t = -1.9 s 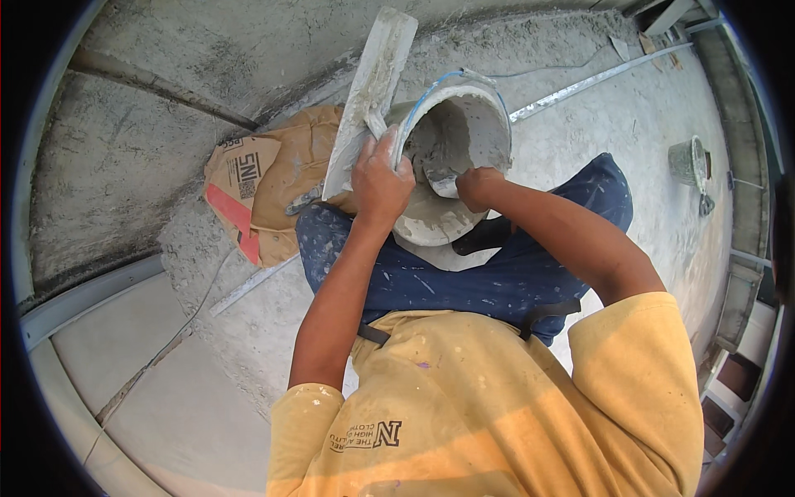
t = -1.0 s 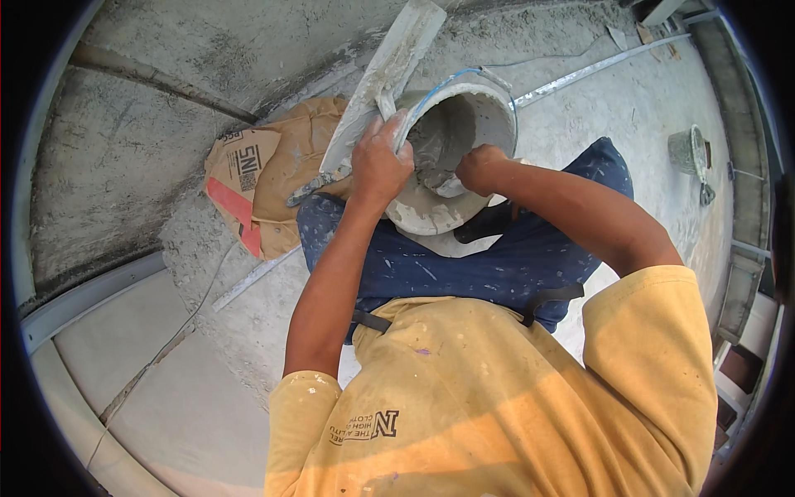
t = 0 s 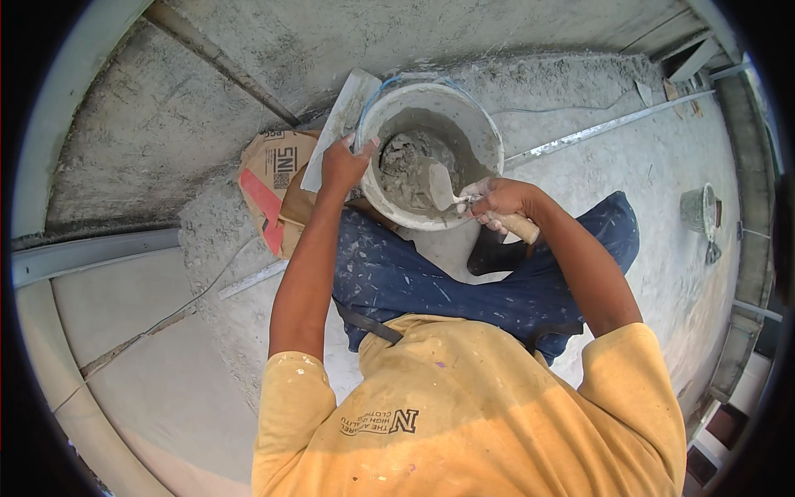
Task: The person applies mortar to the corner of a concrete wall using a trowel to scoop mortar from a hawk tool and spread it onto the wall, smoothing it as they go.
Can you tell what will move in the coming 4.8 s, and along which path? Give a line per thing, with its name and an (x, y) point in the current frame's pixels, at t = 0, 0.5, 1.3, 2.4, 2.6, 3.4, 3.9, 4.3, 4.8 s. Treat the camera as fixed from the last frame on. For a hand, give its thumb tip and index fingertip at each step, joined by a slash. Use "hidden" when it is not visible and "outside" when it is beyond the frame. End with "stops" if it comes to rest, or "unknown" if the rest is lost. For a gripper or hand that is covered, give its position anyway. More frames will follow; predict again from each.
white mortar bucket with blue handle: (430, 154) (427, 137) (427, 137) (425, 147) (433, 146) (497, 173) (481, 169) (482, 169) (465, 166)
long rectangular plastering float: (339, 128) (307, 186) (407, 191) (336, 155) (345, 149) (398, 131) (382, 130) (384, 130) (365, 145)
wooden-handled trowel: (455, 196) (458, 169) (445, 169) (470, 152) (476, 150) (462, 216) (446, 189) (464, 173) (455, 201)
left hand: (372, 144)/(354, 135) (299, 211)/(306, 202) (393, 195)/(415, 192) (359, 152)/(339, 153) (373, 157)/(354, 151) (435, 169)/(419, 147) (415, 166)/(399, 145) (420, 164)/(405, 143) (400, 171)/(384, 153)
right hand: (473, 218)/(461, 213) (480, 196)/(480, 200) (473, 232)/(487, 210) (512, 190)/(512, 183) (506, 180)/(505, 178) (465, 229)/(471, 230) (473, 219)/(474, 218) (496, 207)/(497, 209) (488, 222)/(487, 222)

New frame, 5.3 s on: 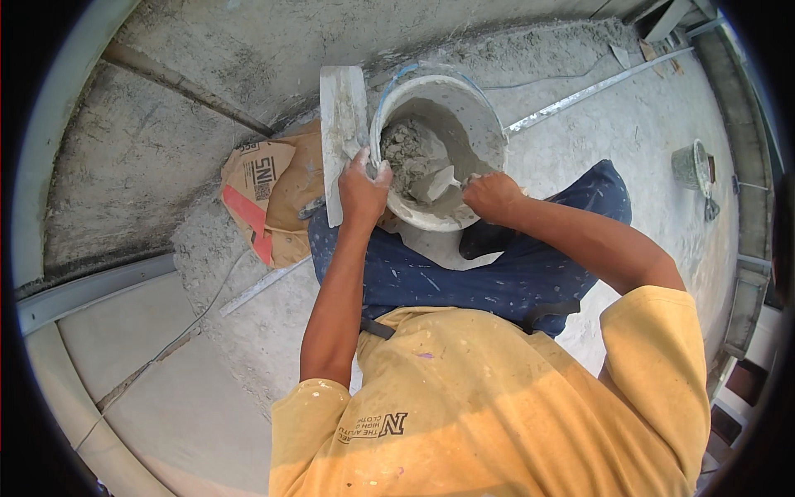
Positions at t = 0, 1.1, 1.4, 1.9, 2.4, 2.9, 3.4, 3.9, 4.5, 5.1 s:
white mortar bucket with blue handle: (437, 150) (457, 158) (453, 155) (460, 157) (463, 159) (467, 160) (466, 159) (441, 153) (408, 131) (408, 131)
long rectangular plastering float: (344, 143) (369, 143) (366, 136) (378, 132) (377, 129) (386, 130) (383, 119) (336, 122) (342, 149) (370, 150)
wooden-handled trowel: (443, 183) (475, 176) (473, 136) (474, 135) (471, 192) (485, 137) (474, 149) (445, 165) (454, 149) (464, 131)
left hand: (386, 166)/(367, 150) (417, 178)/(394, 154) (412, 168)/(390, 144) (423, 173)/(403, 145) (423, 169)/(403, 143) (427, 178)/(410, 147) (426, 161)/(410, 134) (380, 149)/(367, 129) (352, 163)/(343, 150) (338, 178)/(324, 155)
right hand: (475, 198)/(477, 198) (486, 188)/(499, 193) (498, 172)/(502, 169) (499, 172)/(498, 170) (484, 210)/(494, 212) (509, 179)/(511, 176) (502, 183)/(501, 182) (466, 193)/(466, 188) (432, 157)/(426, 146) (393, 106)/(396, 101)

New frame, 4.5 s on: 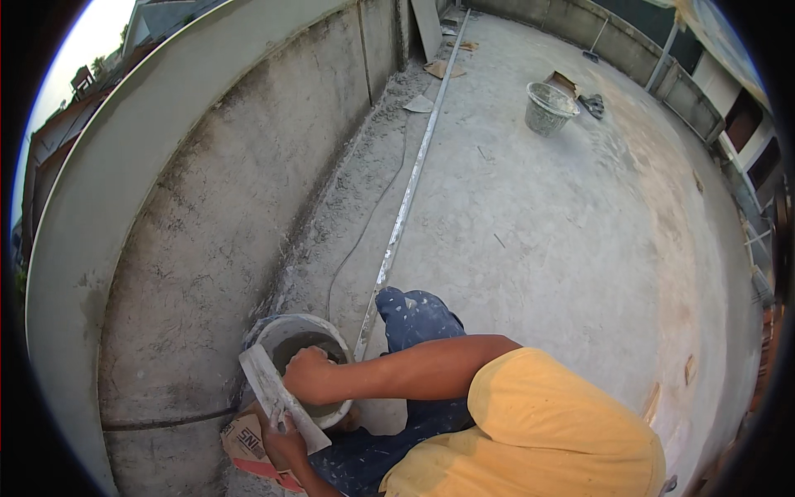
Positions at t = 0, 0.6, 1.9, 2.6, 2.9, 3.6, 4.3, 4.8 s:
left hand: (284, 416)/(274, 410) (281, 433)/(263, 424) outside/(585, 492) outside unknown
right hand: (318, 387)/(310, 381) (260, 392)/(261, 384) (535, 188)/(532, 191) (592, 424)/(596, 418) outside outside outside unknown

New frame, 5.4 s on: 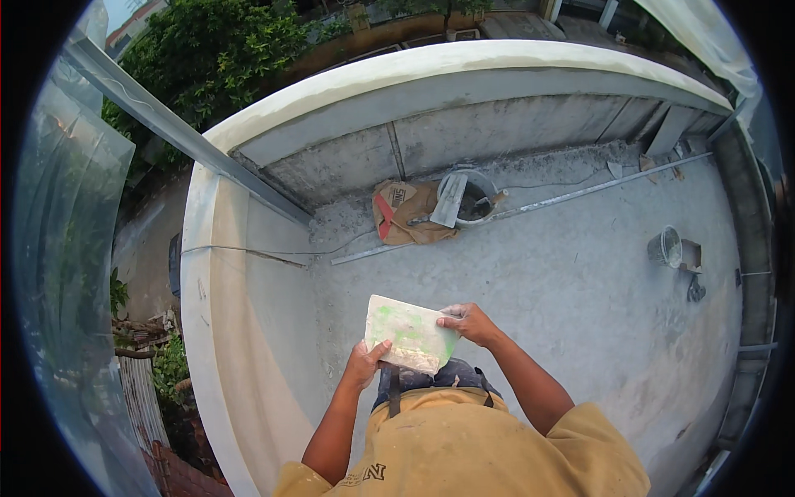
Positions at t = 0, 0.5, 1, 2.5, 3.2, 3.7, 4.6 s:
green plastic hawk: (409, 334) (416, 238) (476, 186) (609, 224) (620, 208) (659, 191) (722, 273)
cement-stained water bucket: (665, 247) (665, 247) (665, 247) (665, 247) (673, 253) (671, 318) (687, 363)
left hand: (388, 344)/(390, 335) (404, 242)/(412, 239) (463, 174)/(466, 178) (625, 225)/(617, 221) (633, 213)/(625, 208) (661, 193)/(656, 188) (722, 273)/(719, 268)
right hand: (439, 324)/(438, 314) (459, 250)/(452, 257) (532, 238)/(528, 242) (659, 260)/(658, 261) (667, 263)/(666, 269) (665, 312)/(659, 321) (677, 374)/(677, 374)

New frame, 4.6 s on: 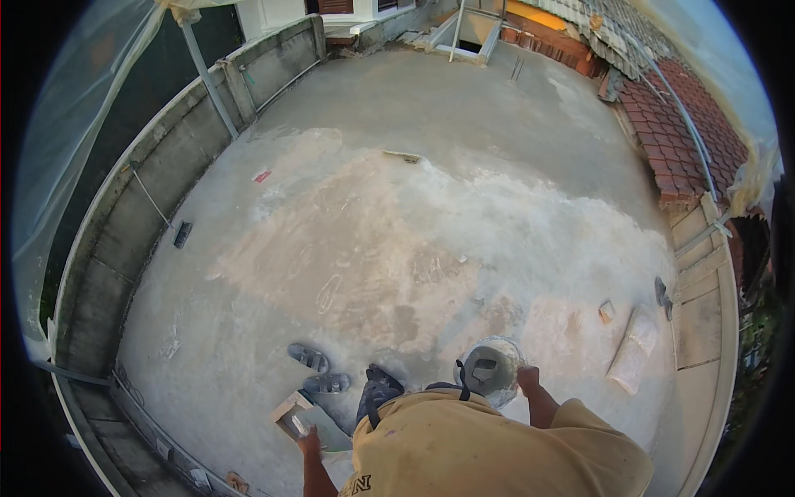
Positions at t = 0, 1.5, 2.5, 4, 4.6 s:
green plastic hawk: (318, 429) (222, 166) (224, 118) (261, 105) (261, 104)
cement-stained water bucket: (492, 372) (335, 127) (264, 101) (263, 108) (263, 108)
left hand: (314, 426)/(309, 428) (221, 163)/(220, 170) (223, 114)/(223, 121) (257, 104)/(260, 109) (258, 102)/(261, 107)
right hand: (519, 373)/(520, 373) (354, 119)/(353, 120) (269, 94)/(269, 95) (245, 75)/(248, 73) (247, 74)/(245, 74)

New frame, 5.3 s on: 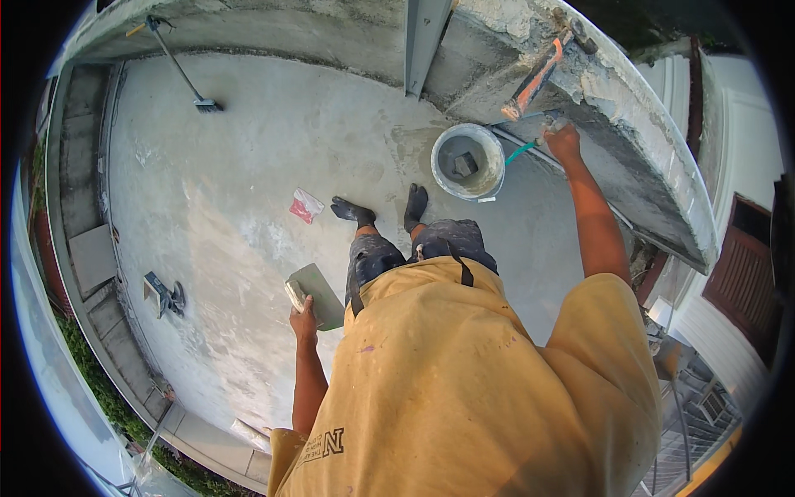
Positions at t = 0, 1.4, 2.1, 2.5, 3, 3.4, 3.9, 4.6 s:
green plastic hawk: (314, 297) (319, 296) (327, 297) (343, 290) (344, 293) (350, 300) (340, 289) (334, 290)
left hand: (309, 296)/(308, 298) (315, 295)/(313, 296) (324, 297)/(322, 299) (344, 291)/(340, 296) (347, 293)/(342, 295) (351, 301)/(346, 306) (340, 296)/(337, 298) (338, 296)/(334, 296)
right hand: (541, 130)/(554, 131) (553, 136)/(554, 122) (563, 138)/(571, 124) (504, 200)/(510, 201) (506, 181)/(504, 177) (489, 192)/(490, 191) (495, 194)/(496, 195) (485, 213)/(486, 210)

